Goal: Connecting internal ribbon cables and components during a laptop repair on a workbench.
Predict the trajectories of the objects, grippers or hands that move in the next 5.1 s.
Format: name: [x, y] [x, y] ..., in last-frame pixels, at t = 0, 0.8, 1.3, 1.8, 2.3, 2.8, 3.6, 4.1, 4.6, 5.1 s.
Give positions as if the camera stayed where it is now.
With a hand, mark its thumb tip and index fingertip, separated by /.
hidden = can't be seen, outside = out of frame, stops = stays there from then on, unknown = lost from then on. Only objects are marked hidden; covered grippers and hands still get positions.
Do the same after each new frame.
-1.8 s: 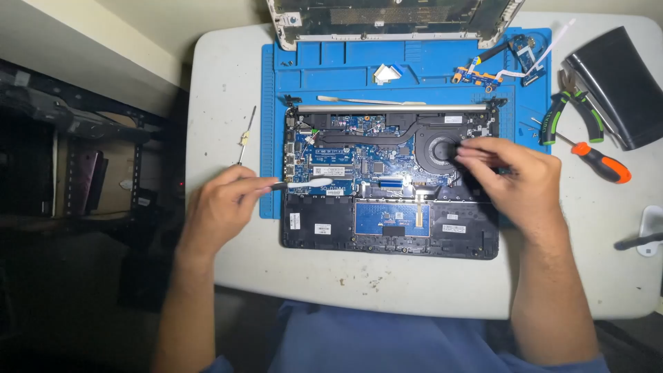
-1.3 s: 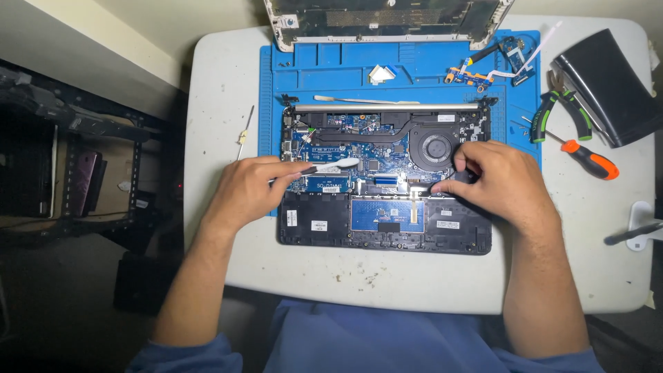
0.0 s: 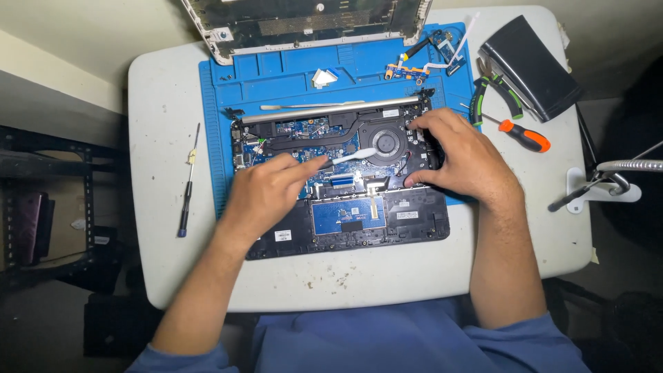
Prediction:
white toothbrush: [329, 163] [350, 158] [285, 169] [250, 232] [231, 237] stops
thin screwdriver with dark blue handle: [191, 179] [191, 179] [191, 179] [191, 179] [183, 181] [277, 181] [357, 186] [353, 189] [344, 194] [337, 199]
left hand: [307, 170]/[325, 167] [322, 161]/[345, 156] [278, 180]/[282, 164] [273, 232]/[275, 222] [185, 200]/[178, 196] [263, 204]/[258, 197] [330, 212]/[332, 198] [325, 209]/[330, 198] [322, 212]/[330, 201] [310, 217]/[312, 210]
right hand: [409, 186]/[412, 128] [406, 187]/[410, 124] [409, 173]/[412, 129] [415, 133]/[423, 138] [455, 111]/[449, 121] [499, 96]/[498, 136] [374, 181]/[385, 172] [381, 186]/[366, 180] [373, 188]/[367, 178] [415, 152]/[414, 156]

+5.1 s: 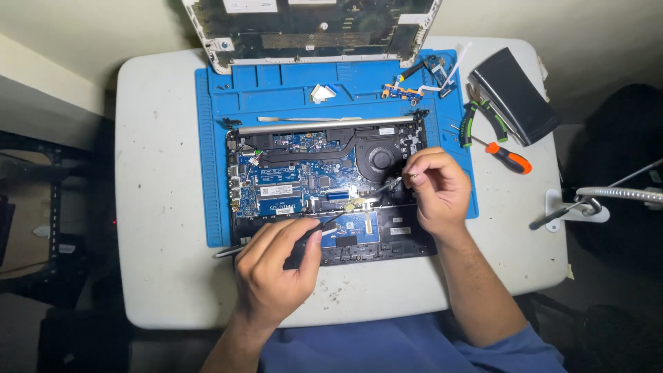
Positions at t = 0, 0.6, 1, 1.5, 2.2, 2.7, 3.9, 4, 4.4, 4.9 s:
thin screwdriver with dark blue handle: [342, 214] [343, 215] [337, 214] [337, 197] [372, 125] [399, 100] hidden hidden hidden hidden
left hand: [314, 232]/[316, 224] [314, 234]/[318, 227] [308, 229]/[310, 224] [304, 206]/[312, 209] [338, 105]/[338, 136] [394, 83]/[379, 125] [419, 113]/[404, 131] [424, 112]/[406, 133] [437, 99]/[413, 119] [421, 99]/[403, 119]
right hand: [416, 171]/[413, 174] [405, 176]/[404, 178] [393, 181]/[393, 182] [395, 179]/[396, 175] [433, 148]/[416, 129] [428, 160]/[397, 135] [425, 160]/[400, 142] [422, 159]/[402, 148] [420, 158]/[401, 144] [417, 159]/[400, 146]

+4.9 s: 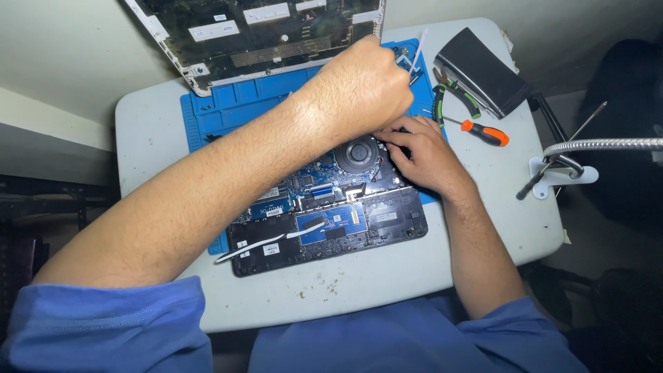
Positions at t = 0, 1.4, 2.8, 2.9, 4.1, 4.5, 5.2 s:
left hand: [379, 88]/[365, 109] [375, 81]/[375, 105] [397, 92]/[379, 103] [388, 90]/[375, 109] [180, 216]/[180, 217] [237, 194]/[225, 186] [362, 177]/[363, 173]
right hand: [390, 146]/[373, 136] [389, 143]/[380, 131] [378, 155]/[377, 137] [378, 155]/[375, 136] [379, 147]/[378, 133] [375, 168]/[374, 156] [372, 166]/[375, 164]

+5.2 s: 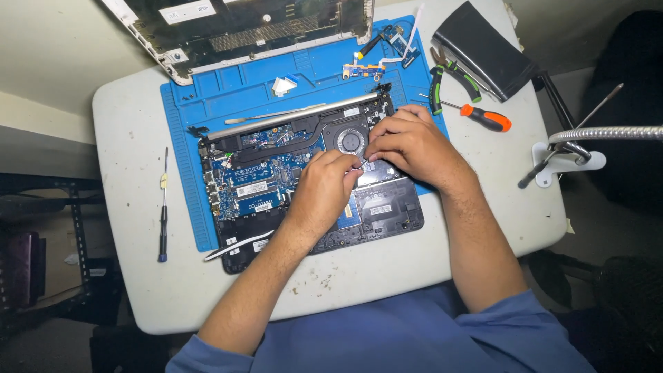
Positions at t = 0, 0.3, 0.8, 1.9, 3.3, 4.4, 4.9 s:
left hand: [357, 170]/[358, 165] [357, 169]/[358, 165] [356, 167]/[355, 166] [356, 170]/[356, 170] [358, 169]/[358, 168] [360, 179]/[358, 179] [358, 187]/[359, 182]
right hand: [367, 157]/[371, 155] [367, 156]/[371, 156] [365, 156]/[371, 152] [376, 151]/[379, 142] [371, 166]/[370, 143] [369, 166]/[367, 142] [374, 167]/[374, 168]

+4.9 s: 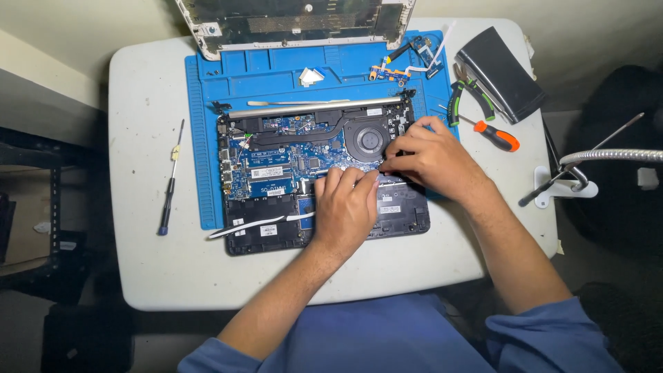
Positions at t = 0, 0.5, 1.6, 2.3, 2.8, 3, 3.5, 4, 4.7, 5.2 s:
short white ribbon cable with blue ends: [311, 77] [311, 77] [311, 77] [311, 77] [308, 77] [313, 77] [357, 93] [414, 114] [362, 184] [245, 192]
left hand: [375, 183]/[375, 178] [375, 191]/[374, 184] [372, 192]/[370, 189] [403, 244]/[390, 235] [405, 256]/[376, 248] [405, 256]/[377, 251] [407, 256]/[378, 251] [411, 254]/[387, 252] [358, 193]/[359, 178] [242, 201]/[246, 182]
right hand: [390, 166]/[390, 167] [379, 158]/[385, 167] [375, 162]/[381, 165] [400, 83]/[430, 92] [320, 83]/[314, 68] [327, 76]/[323, 65] [331, 76]/[324, 63] [419, 112]/[421, 78] [369, 191]/[376, 169] [422, 163]/[423, 146]

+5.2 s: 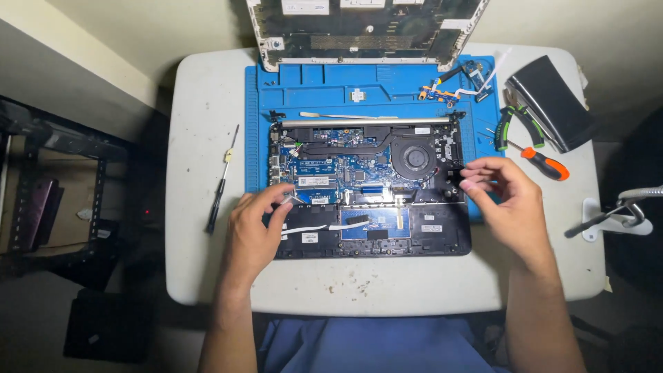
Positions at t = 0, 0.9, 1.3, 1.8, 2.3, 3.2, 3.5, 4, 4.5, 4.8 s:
short white ribbon cable with blue ends: [291, 198] [316, 213] stops
small blue circuit board: [477, 79] [477, 79] [499, 73] [513, 116] [494, 140] [454, 145] [454, 146] [453, 148] stops
left hand: [286, 206]/[292, 188] [256, 203]/[264, 206] [258, 208]/[270, 207] [254, 211]/[269, 207] [256, 208]/[270, 210] [262, 208]/[275, 214] [265, 209]/[276, 215] stops
right hand: [467, 183]/[470, 167] [472, 102]/[497, 67] [493, 92]/[514, 66] [499, 142]/[499, 102] [484, 157]/[500, 124] [453, 142]/[460, 127] [450, 144]/[461, 130] stops

